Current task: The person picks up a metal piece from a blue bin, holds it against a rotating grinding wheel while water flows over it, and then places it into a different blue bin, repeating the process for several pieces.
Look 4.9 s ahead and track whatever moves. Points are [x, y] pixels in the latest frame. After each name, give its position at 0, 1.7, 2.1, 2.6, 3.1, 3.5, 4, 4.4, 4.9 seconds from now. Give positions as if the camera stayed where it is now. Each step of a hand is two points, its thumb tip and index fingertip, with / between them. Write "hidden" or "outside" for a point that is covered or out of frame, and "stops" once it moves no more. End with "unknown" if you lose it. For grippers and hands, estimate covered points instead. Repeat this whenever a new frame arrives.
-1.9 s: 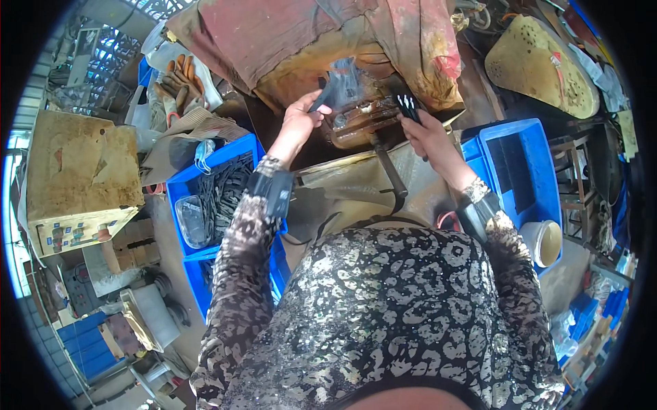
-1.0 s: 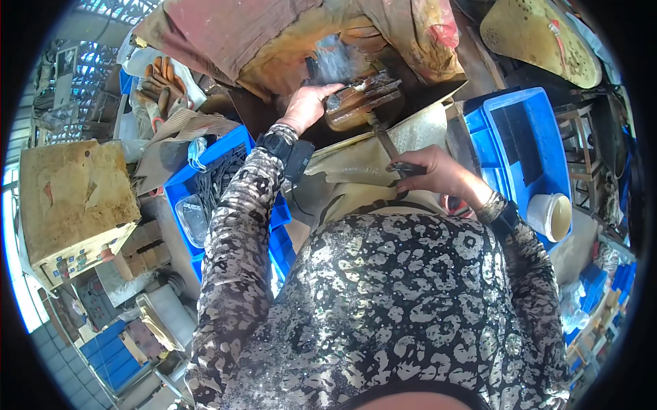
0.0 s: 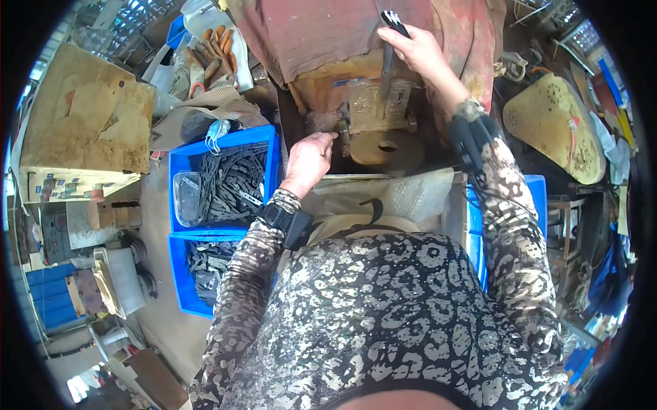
bunch of dark metal blades: [395, 25] [420, 120] [439, 110] [432, 110] [412, 133] [412, 131] [402, 121] [403, 114] [439, 132]
left hand: [331, 144]/[335, 136] [318, 138]/[321, 131] [318, 138]/[321, 131] [321, 139]/[322, 134] [324, 138]/[325, 133] [320, 138]/[322, 132] [311, 136]/[316, 130] [321, 131]/[323, 126] [450, 128]/[456, 126]
right hand: [381, 34]/[386, 42] [413, 129]/[413, 130] [437, 104]/[428, 103] [426, 104]/[421, 105] [408, 142]/[406, 140] [407, 140]/[403, 137] [400, 133]/[399, 136] [401, 128]/[401, 134] [447, 160]/[443, 165]

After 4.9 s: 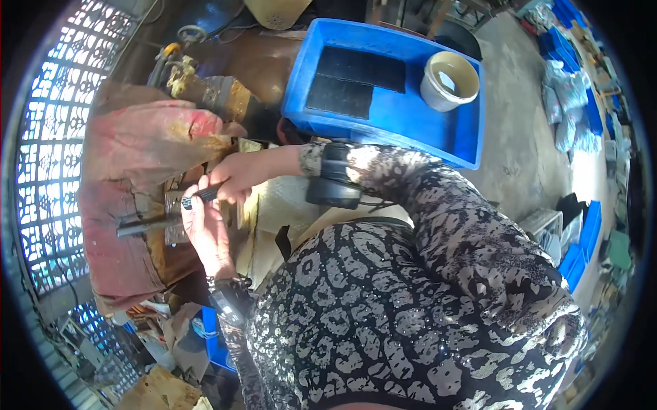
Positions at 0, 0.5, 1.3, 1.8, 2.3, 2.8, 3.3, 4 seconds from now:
bunch of dark metal blades: [203, 196] [433, 60] [438, 88] [428, 85] [373, 105] [367, 108] [358, 110] hidden
left hand: [193, 197]/[197, 182] [200, 218]/[183, 211] [199, 222]/[184, 219] [199, 221]/[185, 218] [198, 222]/[185, 219] [201, 226]/[188, 220] [200, 229]/[186, 223] [201, 228]/[194, 222]
right hand: [225, 200]/[233, 200] [433, 69]/[437, 70] [442, 99]/[439, 106] [427, 98]/[431, 103] [373, 116]/[375, 117] [362, 118]/[370, 118] [363, 103]/[371, 114] [382, 120]/[395, 124]

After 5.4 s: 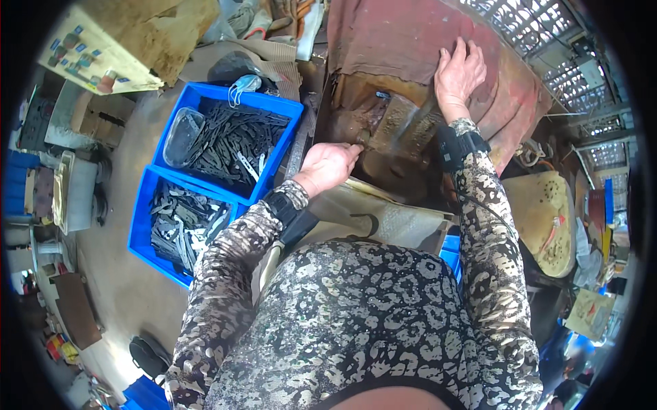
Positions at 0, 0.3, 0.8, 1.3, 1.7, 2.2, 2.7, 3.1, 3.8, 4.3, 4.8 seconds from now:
hinged metal grinding jig with lever handle: [409, 128] [407, 131] [408, 130] [411, 131] [414, 142] [413, 177] [407, 179] stops
flat dark metal blade: [383, 95] [383, 95] [383, 95] [383, 95] [383, 95] [383, 95] [422, 164] [454, 152] [454, 162] [449, 159] [439, 155]
flat dark metal blade: hidden hidden hidden hidden hidden hidden hidden hidden hidden [303, 83] [403, 142]
left hand: [353, 160]/[359, 150] [353, 162]/[359, 151] [353, 162]/[359, 149] [360, 144]/[362, 130] [369, 122]/[378, 103] [367, 142]/[367, 142] [400, 164]/[397, 161] [308, 144]/[307, 140] [251, 176]/[250, 180] [294, 87]/[295, 79] [383, 124]/[384, 116]
right hand: [442, 51]/[459, 40] [446, 53]/[451, 42] [445, 55]/[446, 45] [450, 74]/[443, 63] [460, 124]/[453, 110] [417, 254]/[409, 246] [441, 186]/[440, 173] [441, 166]/[438, 166] [450, 174]/[446, 171] [447, 174]/[441, 171] [441, 172]/[436, 172]

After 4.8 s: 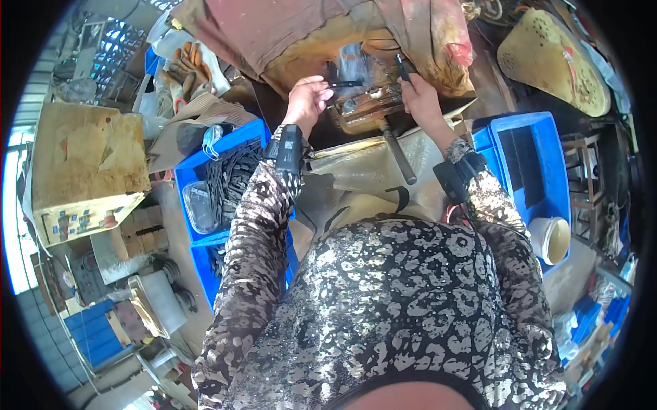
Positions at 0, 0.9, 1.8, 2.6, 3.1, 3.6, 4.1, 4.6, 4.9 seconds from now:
hinged metal grinding jig with lever handle: [376, 111] [376, 111] [376, 111] [378, 113] [358, 79] [361, 71] [355, 65] stops
flat dark metal blade: [402, 69] [397, 73] [399, 77] [417, 180] outside [390, 38] [419, 78] [408, 72] [411, 70]
flat dark metal blade: [344, 85] [359, 97] [361, 98] [313, 59] stops
left hand: [322, 84]/[318, 78] [340, 104]/[345, 98] [331, 112]/[348, 102] [322, 130]/[324, 117] [322, 128]/[322, 108] [322, 130]/[320, 110] [311, 127]/[310, 110] [243, 197]/[234, 192] [241, 199]/[239, 199]
right hand: [403, 82]/[400, 86] [399, 87]/[401, 89] [400, 91]/[399, 88] [410, 174]/[404, 159] [344, 14]/[349, 2] outside [416, 82]/[415, 75] [419, 81]/[417, 73] [421, 79]/[419, 72]

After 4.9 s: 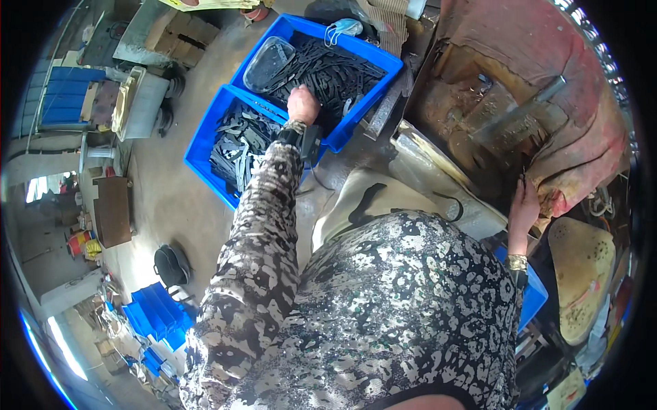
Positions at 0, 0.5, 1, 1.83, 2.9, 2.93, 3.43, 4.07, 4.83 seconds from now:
flat dark metal blade: hidden hidden hidden hidden hidden hidden [244, 124] [286, 113] hidden
left hand: [309, 95]/[306, 94] [300, 91]/[296, 94] [292, 83]/[297, 86] [314, 111]/[309, 100] [271, 135]/[266, 141] [271, 136]/[267, 141] [261, 130]/[259, 131] [291, 106]/[290, 108] [297, 108]/[298, 103]
right hand: [521, 183]/[525, 177] [516, 180]/[519, 176] [516, 177]/[512, 172] [524, 174]/[515, 171] [519, 175]/[515, 173] [519, 175]/[514, 173] [517, 175]/[513, 175] [517, 177]/[512, 176] [511, 177]/[509, 183]

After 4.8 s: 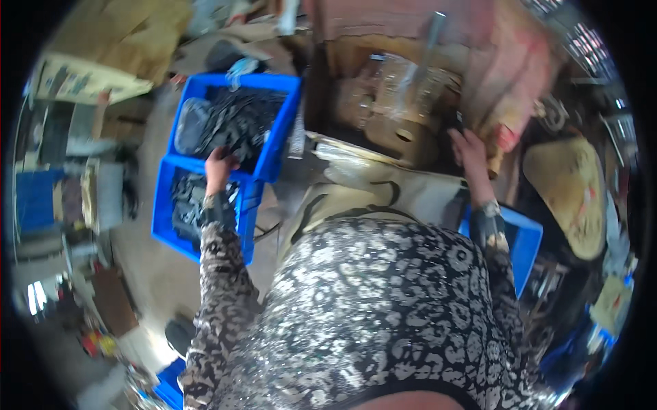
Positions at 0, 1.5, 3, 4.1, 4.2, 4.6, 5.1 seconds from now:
hinged metal grinding jig with lever handle: [415, 87] [415, 87] [413, 88] [419, 90] [421, 87] [421, 103] [409, 131]
flat dark metal blade: [459, 124] [453, 125] [453, 7] [454, 4] [452, 7] [460, 73] [400, 195]
flat dark metal blade: hidden hidden [213, 112] [241, 89] [274, 64] [369, 52] [373, 91]
left hand: [231, 153]/[230, 148] [233, 156]/[229, 150] [215, 141]/[216, 132] [241, 109]/[250, 96] [264, 94]/[275, 82] [343, 77]/[360, 67] [366, 100]/[362, 105]
right hand: [453, 133]/[453, 139] [450, 138]/[443, 130] [446, 13]/[454, 7] [446, 9]/[452, 7] [446, 10]/[452, 10] [446, 80]/[449, 77] [398, 199]/[399, 188]

